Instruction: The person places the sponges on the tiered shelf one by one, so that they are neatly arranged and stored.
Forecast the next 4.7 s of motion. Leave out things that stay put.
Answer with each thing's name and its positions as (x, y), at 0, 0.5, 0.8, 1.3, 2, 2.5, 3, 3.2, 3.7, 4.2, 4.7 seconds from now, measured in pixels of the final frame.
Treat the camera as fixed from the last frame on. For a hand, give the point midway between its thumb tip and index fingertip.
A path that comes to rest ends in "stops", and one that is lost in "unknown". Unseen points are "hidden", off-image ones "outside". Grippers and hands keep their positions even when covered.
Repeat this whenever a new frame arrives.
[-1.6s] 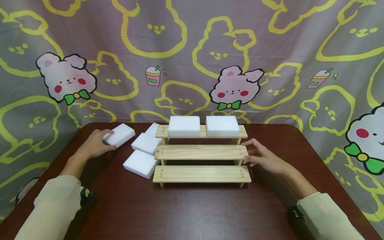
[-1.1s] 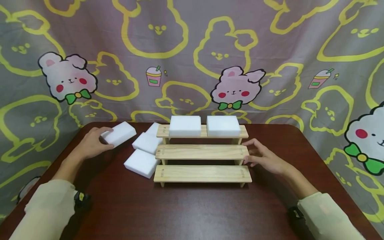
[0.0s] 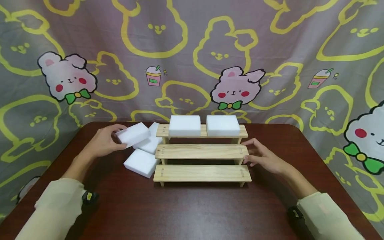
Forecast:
white rectangular sponge: (133, 135) (136, 134) (135, 135) (134, 134) (133, 138) (137, 144) (142, 148) (146, 149) (153, 150) (167, 148) (177, 149)
left hand: (126, 138) (128, 137) (126, 138) (126, 138) (123, 142) (126, 148) (132, 151) (136, 153) (144, 154) (155, 152) (165, 153)

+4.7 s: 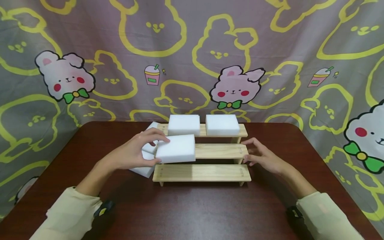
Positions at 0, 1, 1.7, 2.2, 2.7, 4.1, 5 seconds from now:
white rectangular sponge: (176, 149) (199, 154) (213, 157) (217, 154) (219, 153) (220, 153) (223, 148)
left hand: (164, 153) (189, 158) (202, 161) (205, 158) (207, 157) (209, 156) (212, 150)

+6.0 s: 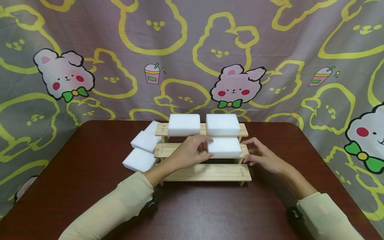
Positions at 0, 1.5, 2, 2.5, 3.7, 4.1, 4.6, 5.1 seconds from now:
left hand: (213, 149) (200, 151) (185, 149) (165, 146) (138, 148) (135, 153) (135, 155) (134, 161)

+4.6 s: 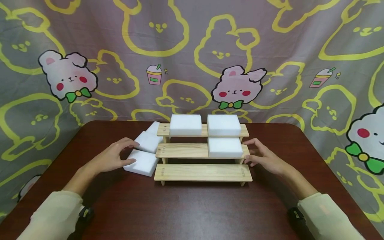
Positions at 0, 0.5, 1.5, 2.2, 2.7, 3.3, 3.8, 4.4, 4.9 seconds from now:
white rectangular sponge: (141, 163) (141, 163) (135, 160) (133, 154) (134, 148) (138, 146) (140, 145) (141, 148) (148, 148)
left hand: (137, 155) (136, 161) (128, 161) (125, 156) (126, 152) (129, 150) (131, 150) (132, 152) (139, 153)

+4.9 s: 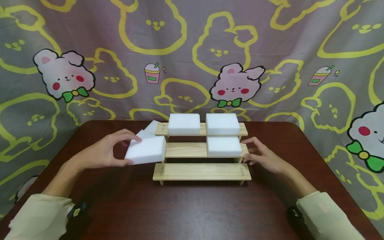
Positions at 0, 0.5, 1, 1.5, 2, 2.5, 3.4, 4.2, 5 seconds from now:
white rectangular sponge: (146, 150) (153, 150) (162, 151) (170, 151) (175, 151) (179, 150) (182, 150) (183, 148) (184, 147)
left hand: (137, 153) (145, 153) (153, 155) (161, 155) (166, 155) (170, 153) (171, 153) (172, 152) (173, 149)

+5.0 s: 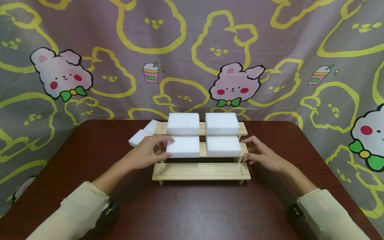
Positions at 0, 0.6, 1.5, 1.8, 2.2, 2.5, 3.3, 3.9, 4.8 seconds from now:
white rectangular sponge: (140, 137) (140, 137) (140, 137) (140, 137) (140, 137) (146, 141) (142, 146) (140, 148) (134, 148)
left hand: (172, 149) (172, 148) (167, 146) (157, 144) (146, 142) (142, 142) (136, 144) (133, 149) (127, 151)

